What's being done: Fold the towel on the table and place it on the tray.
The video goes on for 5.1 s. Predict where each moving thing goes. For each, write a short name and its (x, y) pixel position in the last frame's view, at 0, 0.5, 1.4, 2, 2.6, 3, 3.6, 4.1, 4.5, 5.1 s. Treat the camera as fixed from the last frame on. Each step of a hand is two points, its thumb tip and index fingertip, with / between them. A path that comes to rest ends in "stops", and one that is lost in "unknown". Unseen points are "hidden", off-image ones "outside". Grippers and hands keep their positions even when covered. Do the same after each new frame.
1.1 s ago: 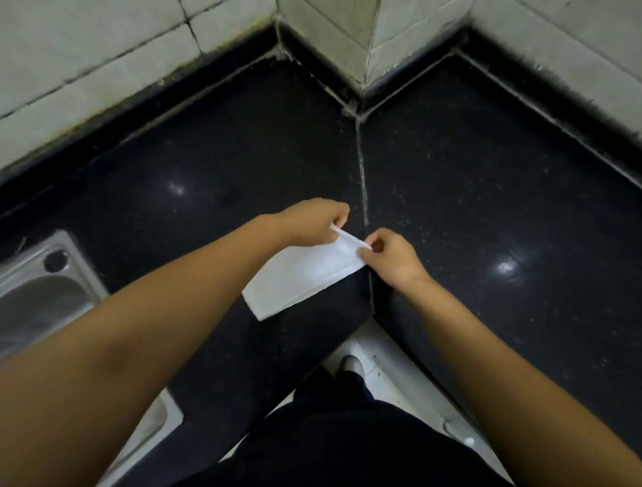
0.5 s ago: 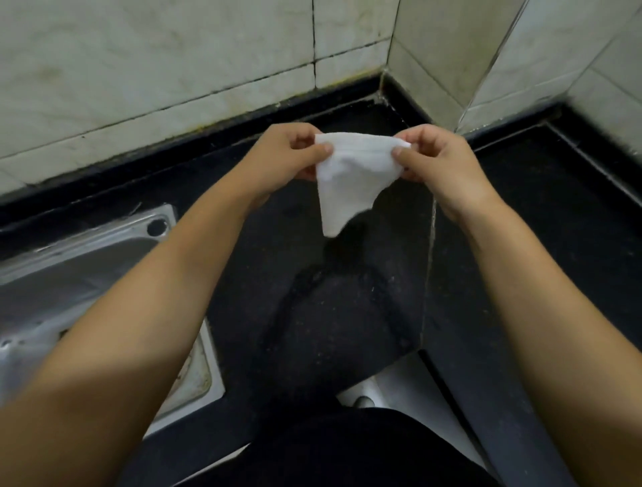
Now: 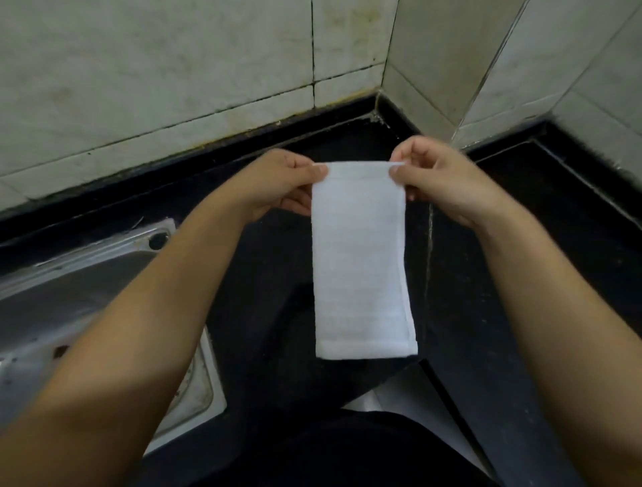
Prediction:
white towel: (361, 261) (341, 293) (342, 305) (422, 323) outside hidden hidden hidden hidden hidden
left hand: (325, 170)/(330, 185) (317, 254)/(319, 254) (318, 287)/(299, 283) (396, 305)/(394, 287) outside unknown
right hand: (389, 171)/(390, 168) (368, 261)/(362, 254) (366, 292)/(384, 292) (443, 333)/(441, 331) unknown

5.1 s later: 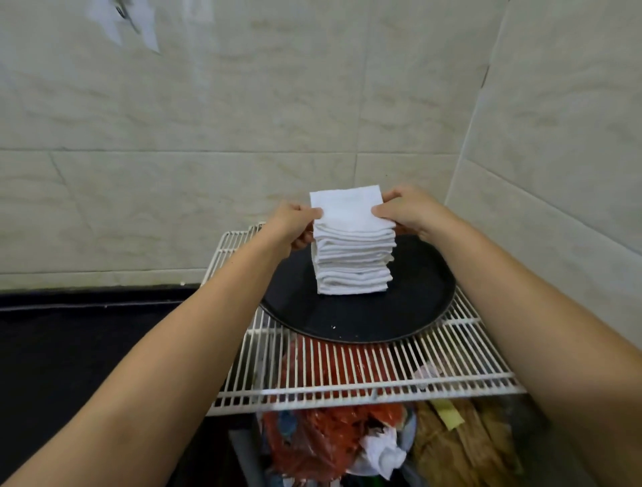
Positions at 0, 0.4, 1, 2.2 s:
left hand: (320, 212)/(310, 220) (291, 222)/(296, 242) (304, 223)/(338, 241) (354, 213)/(357, 240)
right hand: (371, 211)/(370, 212) (399, 219)/(385, 234) (392, 224)/(370, 236) (390, 263)/(413, 280)

